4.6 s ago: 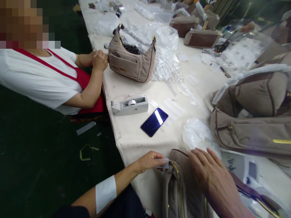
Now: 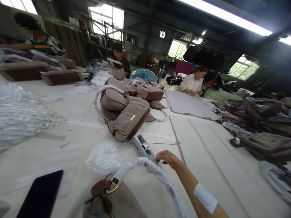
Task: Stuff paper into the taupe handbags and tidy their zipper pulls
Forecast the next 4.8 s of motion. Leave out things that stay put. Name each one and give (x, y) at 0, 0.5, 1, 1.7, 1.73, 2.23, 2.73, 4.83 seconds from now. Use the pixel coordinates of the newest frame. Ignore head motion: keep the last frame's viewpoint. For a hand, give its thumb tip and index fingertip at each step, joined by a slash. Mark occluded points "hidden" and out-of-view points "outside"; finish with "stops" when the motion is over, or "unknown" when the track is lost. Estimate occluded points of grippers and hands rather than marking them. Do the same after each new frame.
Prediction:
taupe handbag with wrapped strap: hidden outside (111, 216) (100, 211) (100, 211) (105, 208) (102, 206) outside
right hand: (157, 157)/(157, 158) (158, 166)/(163, 175) unknown

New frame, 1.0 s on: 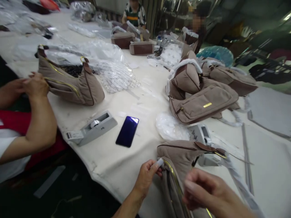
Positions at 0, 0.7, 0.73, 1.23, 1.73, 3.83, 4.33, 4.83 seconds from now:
taupe handbag with wrapped strap: (182, 173) (176, 163) (176, 164) (177, 164) (174, 160) (189, 190) (184, 178) (179, 166)
small white wrapping paper: (160, 163) (158, 161) (158, 161) (156, 161) (157, 167) hidden (145, 151) (145, 151)
left hand: (159, 163)/(160, 169) (156, 159)/(157, 165) (155, 159)/(157, 165) (153, 160)/(153, 167) (155, 167)/(155, 173) (177, 155)/(173, 155) unknown

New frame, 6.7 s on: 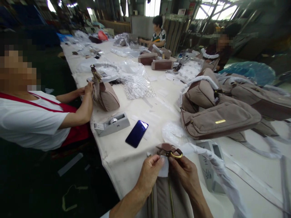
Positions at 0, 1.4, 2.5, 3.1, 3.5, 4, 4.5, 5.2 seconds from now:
taupe handbag with wrapped strap: (168, 194) (164, 185) (169, 185) (174, 190) (176, 184) (177, 181) (176, 185) (165, 188)
small white wrapping paper: (163, 167) (153, 155) (155, 156) (159, 159) (159, 156) (160, 157) (161, 157) (159, 158)
left hand: (166, 159)/(167, 162) (158, 154)/(158, 153) (158, 156)/(159, 157) (162, 155)/(159, 156) (162, 160)/(156, 158) (164, 161)/(157, 157) (162, 160)/(158, 158) (160, 158)/(159, 162)
right hand: (169, 159)/(168, 157) (165, 152)/(157, 151) (168, 157)/(161, 152) (166, 157)/(162, 153) (211, 172)/(205, 166) (244, 190)/(242, 196) (236, 206)/(238, 217) (162, 160)/(165, 168)

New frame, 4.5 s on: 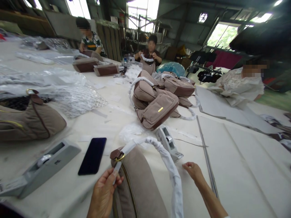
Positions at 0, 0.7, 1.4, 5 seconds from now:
taupe handbag with wrapped strap: (136, 187) (129, 198) (127, 202) (88, 107)
small white wrapping paper: (117, 169) (111, 174) (113, 182) hidden
left hand: (117, 172)/(116, 172) (114, 173)/(115, 177) (113, 181)/(113, 184) (117, 138)/(127, 135)
right hand: (182, 165)/(185, 171) (111, 176)/(118, 180) (114, 177)/(118, 179) unknown

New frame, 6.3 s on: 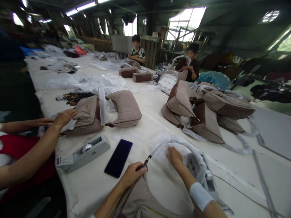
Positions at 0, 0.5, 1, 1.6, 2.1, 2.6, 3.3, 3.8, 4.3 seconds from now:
taupe handbag with wrapped strap: (145, 205) (154, 212) outside outside outside outside outside (134, 191) (137, 194)
small white wrapping paper: hidden (170, 156) (122, 201) outside (121, 209) outside (124, 215) (123, 216) (122, 216)
left hand: (147, 168)/(147, 170) (146, 167)/(147, 163) (120, 197)/(120, 202) outside (121, 209)/(122, 211) (128, 217)/(125, 210) outside unknown
right hand: (167, 152)/(167, 151) (169, 158)/(170, 163) (140, 193)/(138, 193) (128, 214)/(126, 214) (132, 210)/(129, 203) outside outside (130, 213)/(130, 212) (129, 212)/(129, 212)

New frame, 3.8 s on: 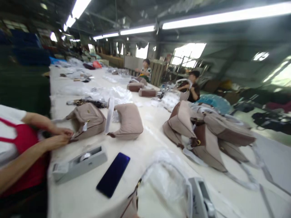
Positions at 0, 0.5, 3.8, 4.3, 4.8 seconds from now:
taupe handbag with wrapped strap: (130, 209) (133, 213) hidden hidden outside

